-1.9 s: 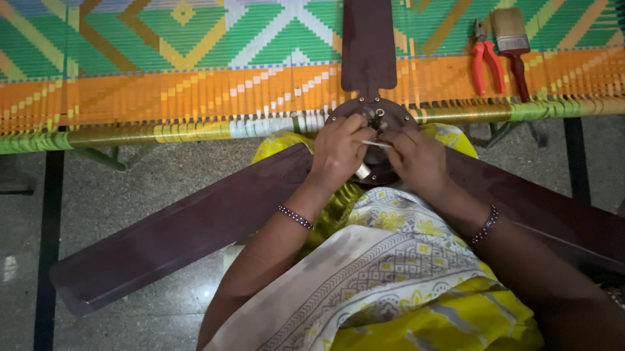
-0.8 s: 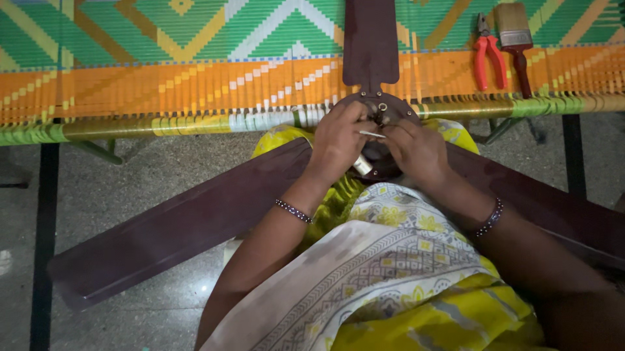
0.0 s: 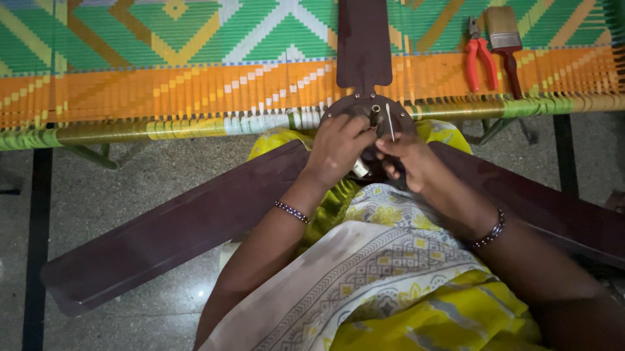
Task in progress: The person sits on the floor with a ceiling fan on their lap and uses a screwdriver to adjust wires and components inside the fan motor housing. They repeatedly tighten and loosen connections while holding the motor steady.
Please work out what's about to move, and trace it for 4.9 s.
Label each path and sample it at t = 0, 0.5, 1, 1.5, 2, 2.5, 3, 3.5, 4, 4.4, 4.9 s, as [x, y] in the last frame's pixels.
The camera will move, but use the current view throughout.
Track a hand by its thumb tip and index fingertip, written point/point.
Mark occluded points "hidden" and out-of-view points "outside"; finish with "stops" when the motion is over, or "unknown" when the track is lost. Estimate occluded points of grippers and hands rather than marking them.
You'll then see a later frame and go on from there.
screwdriver with dark handle: [393, 138] [393, 143] [391, 138] [405, 139] [391, 138] [407, 134] [385, 146] [396, 140] [396, 139] [393, 133] [387, 133]
left hand: [364, 142]/[374, 135] [371, 139]/[372, 136] [372, 139]/[371, 137] [371, 144]/[372, 142] [374, 145]/[371, 143] [367, 144]/[374, 142] [371, 146]/[374, 140] [371, 147]/[371, 141] [371, 147]/[372, 141] [356, 136]/[350, 125] [351, 140]/[348, 133]
right hand: [381, 142]/[382, 147] [386, 147]/[391, 139] [381, 146]/[384, 140] [392, 147]/[388, 145] [383, 144]/[384, 151] [393, 146]/[394, 140] [383, 152]/[386, 145] [382, 149]/[381, 150] [384, 148]/[382, 149] [385, 138]/[386, 142] [379, 139]/[380, 143]

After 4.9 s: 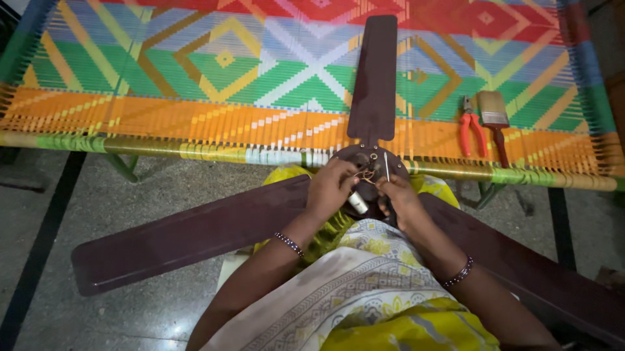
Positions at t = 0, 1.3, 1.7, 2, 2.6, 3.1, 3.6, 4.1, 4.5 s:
screwdriver with dark handle: [388, 178] [386, 181] [380, 180] [382, 183] [390, 180] [399, 164] [389, 167] [390, 164] [391, 161]
left hand: [356, 180]/[353, 173] [364, 184]/[366, 181] [364, 183]/[365, 179] [367, 184]/[367, 179] [366, 178]/[366, 175] [365, 173]/[363, 167] stops
right hand: [379, 183]/[380, 187] [375, 187]/[374, 189] [373, 191]/[374, 189] [376, 190]/[380, 187] [379, 181]/[379, 184] [388, 169]/[390, 156] [376, 175]/[379, 156] [376, 172]/[379, 159] [378, 170]/[380, 156]

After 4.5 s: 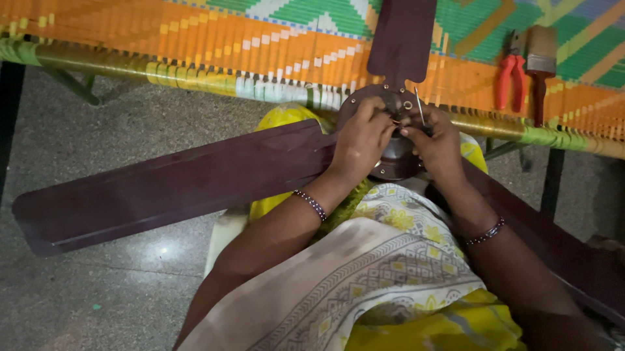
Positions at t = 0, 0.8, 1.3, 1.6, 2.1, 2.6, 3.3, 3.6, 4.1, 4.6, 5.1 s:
left hand: [392, 128]/[387, 125] [397, 129]/[392, 124] [396, 130]/[394, 124] [396, 129]/[393, 125] [398, 127]/[390, 124] [388, 127]/[387, 126] [390, 132]/[385, 127] [389, 133]/[384, 128] [394, 132]/[394, 114] [394, 132]/[392, 127] [394, 133]/[394, 127]

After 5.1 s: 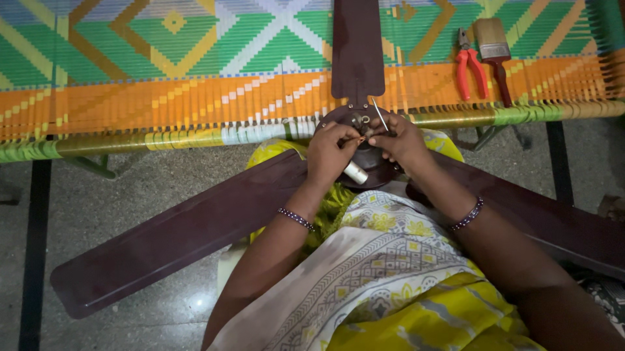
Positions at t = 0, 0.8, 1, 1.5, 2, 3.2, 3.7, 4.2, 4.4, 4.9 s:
screwdriver with dark handle: [386, 128] [385, 129] [386, 129] [394, 130] [398, 158] stops
right hand: [371, 140]/[373, 126] [371, 141]/[373, 126] [370, 140]/[372, 126] [381, 145]/[385, 124] [408, 172]/[405, 157] [402, 175]/[401, 161] stops

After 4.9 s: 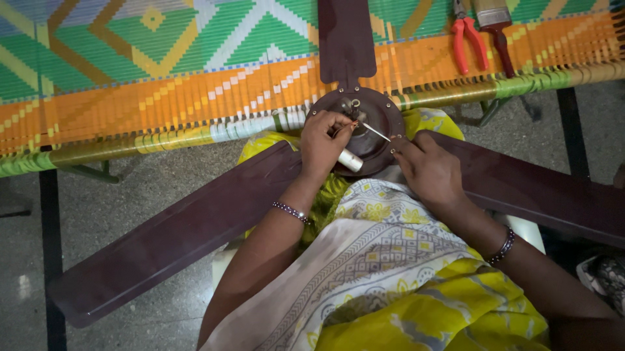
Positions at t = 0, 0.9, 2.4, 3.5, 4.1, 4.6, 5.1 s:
right hand: [395, 156]/[393, 143] [396, 157]/[406, 148] [397, 157]/[401, 146] [398, 150]/[405, 146] [398, 156]/[405, 145] [396, 150]/[404, 140] [397, 158]/[405, 150]

